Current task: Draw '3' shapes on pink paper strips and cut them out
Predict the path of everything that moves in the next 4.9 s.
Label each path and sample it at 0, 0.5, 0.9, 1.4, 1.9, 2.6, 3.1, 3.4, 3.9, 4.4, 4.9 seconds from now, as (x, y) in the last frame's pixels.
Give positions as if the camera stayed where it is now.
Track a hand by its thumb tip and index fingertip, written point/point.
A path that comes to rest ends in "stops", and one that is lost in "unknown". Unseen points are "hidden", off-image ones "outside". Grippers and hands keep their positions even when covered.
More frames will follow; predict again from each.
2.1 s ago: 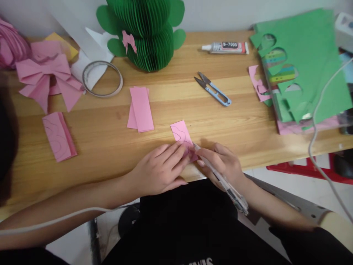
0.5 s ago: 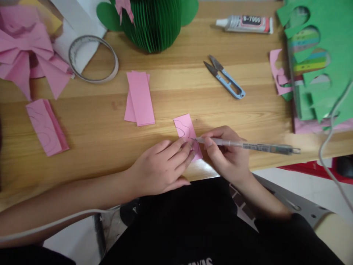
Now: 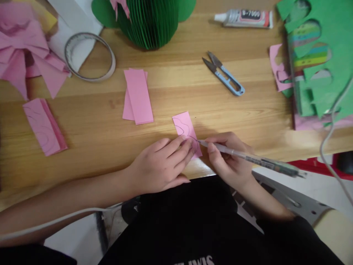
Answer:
clear pen: (247, 158) (247, 168) (248, 173) (248, 178) (248, 182) (251, 181) (247, 182) (240, 185) (238, 183) (243, 181) (246, 178)
left hand: (192, 179)/(193, 149) (191, 179)/(193, 152) (191, 179)/(194, 152) (191, 178)/(193, 150) (188, 167)/(193, 152) (192, 157)/(196, 147) stops
right hand: (208, 145)/(207, 147) (208, 149)/(207, 150) (209, 152)/(207, 152) (208, 157)/(207, 157) (209, 159)/(207, 160) (209, 158)/(207, 158) (206, 161)/(204, 162) (201, 165)/(199, 165) (199, 165)/(197, 167) (202, 165)/(200, 166) (206, 162)/(204, 163)

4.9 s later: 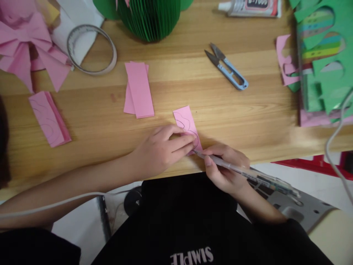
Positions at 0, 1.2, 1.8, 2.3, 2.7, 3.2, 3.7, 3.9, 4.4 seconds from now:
clear pen: (245, 172) (252, 167) (244, 175) (239, 176) (259, 176) (223, 178) (220, 181) (218, 181) (217, 185)
left hand: (191, 149)/(196, 143) (191, 149)/(197, 142) (190, 149)/(195, 144) (191, 149)/(195, 145) (190, 148)/(197, 143) (189, 148)/(195, 143) (186, 148)/(191, 148) (175, 139)/(184, 143) (182, 166)/(183, 145)
right hand: (206, 156)/(203, 157) (211, 148)/(210, 148) (203, 156)/(201, 158) (198, 159)/(197, 159) (215, 157)/(210, 145) (204, 164)/(203, 146) (200, 162)/(197, 146) (198, 163)/(197, 149) (198, 162)/(194, 149)

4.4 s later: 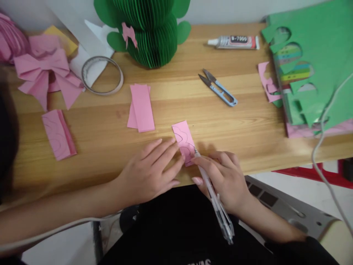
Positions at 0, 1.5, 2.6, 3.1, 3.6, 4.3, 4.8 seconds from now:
clear pen: (213, 195) (236, 179) (224, 158) (224, 159) (225, 158) (232, 161) (237, 167)
left hand: (181, 177)/(181, 157) (178, 187)/(184, 162) (177, 185)/(184, 162) (177, 185)/(184, 162) (177, 183)/(184, 161) (177, 186)/(184, 161) (177, 187)/(184, 162)
right hand: (195, 174)/(192, 161) (207, 160)/(197, 150) (192, 151)/(186, 147) (192, 151)/(185, 149) (193, 151)/(187, 147) (198, 149)/(193, 151) (201, 153)/(196, 155)

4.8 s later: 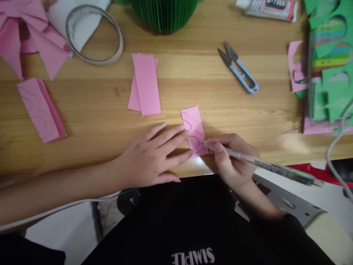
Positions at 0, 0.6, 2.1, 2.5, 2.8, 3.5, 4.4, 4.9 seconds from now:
clear pen: (258, 163) (261, 167) (261, 154) (268, 152) (233, 153) (244, 140) (261, 140) (261, 141)
pink paper '3' template: (194, 133) (194, 133) (194, 133) (194, 133) (195, 136) (240, 124) (241, 127) (241, 127)
pink paper strip with traced outline: (195, 131) (195, 131) (195, 131) (195, 131) (195, 131) (195, 131) (187, 176) (1, 122)
left hand: (182, 178)/(190, 153) (182, 179)/(190, 152) (182, 177)/(191, 152) (182, 172)/(178, 152) (182, 155)/(186, 148) (183, 161)/(184, 148) (179, 191)/(182, 185) outside
right hand: (215, 145)/(207, 146) (216, 147)/(207, 149) (217, 143)/(208, 143) (242, 134)/(224, 129) (207, 138)/(206, 127) (239, 128)/(251, 120) (254, 123)/(250, 115) (254, 123)/(249, 115)

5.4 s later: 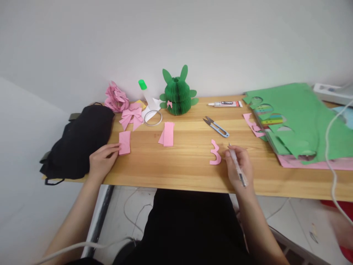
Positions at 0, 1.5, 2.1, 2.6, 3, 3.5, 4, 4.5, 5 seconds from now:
clear pen: (237, 166) (236, 165) (237, 166) (238, 163) (221, 131) (220, 127) (229, 127) (210, 139) (219, 132)
plain pink paper strip: (169, 134) (169, 134) (169, 134) (168, 134) (182, 127) (198, 128) (205, 142) (193, 145) (188, 149)
left hand: (119, 148)/(121, 152) (127, 148)/(123, 141) (172, 144)/(171, 134) (165, 135)/(168, 138) (171, 118)/(173, 122) (186, 127)/(185, 130) (178, 122)/(191, 125) (186, 133)/(191, 132) (191, 138)/(190, 131)
right hand: (226, 152)/(227, 150) (227, 151)/(226, 149) (227, 151)/(226, 149) (228, 148)/(227, 147) (209, 120)/(207, 124) (205, 121)/(213, 121) (209, 128)/(213, 122) (196, 140)/(198, 129) (205, 126)/(209, 121)

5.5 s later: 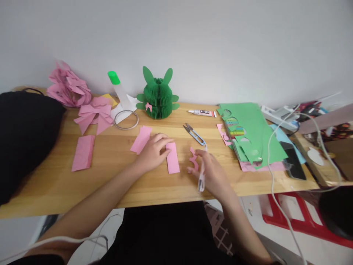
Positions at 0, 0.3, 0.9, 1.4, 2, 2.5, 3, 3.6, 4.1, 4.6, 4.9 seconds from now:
clear pen: (202, 171) (205, 204) (190, 180) (190, 180) (187, 182) (186, 183) (186, 184) (190, 171) stops
pink paper '3' template: (194, 160) (196, 183) (178, 161) stops
plain pink paper strip: (173, 158) (172, 158) (175, 161) (178, 163) stops
left hand: (170, 149)/(174, 143) (164, 145)/(171, 143) (168, 153)/(171, 148) (172, 156)/(171, 150) (174, 156)/(172, 152) (175, 155)/(170, 158) (175, 154)/(170, 156) (174, 153)/(171, 153) (174, 153)/(170, 155) stops
right hand: (190, 164)/(194, 154) (192, 200)/(190, 185) (185, 169)/(179, 168) (181, 177)/(181, 167) (183, 176)/(175, 168) (182, 177)/(176, 170) (183, 178)/(175, 170) (186, 166)/(177, 161) (184, 168)/(175, 162) stops

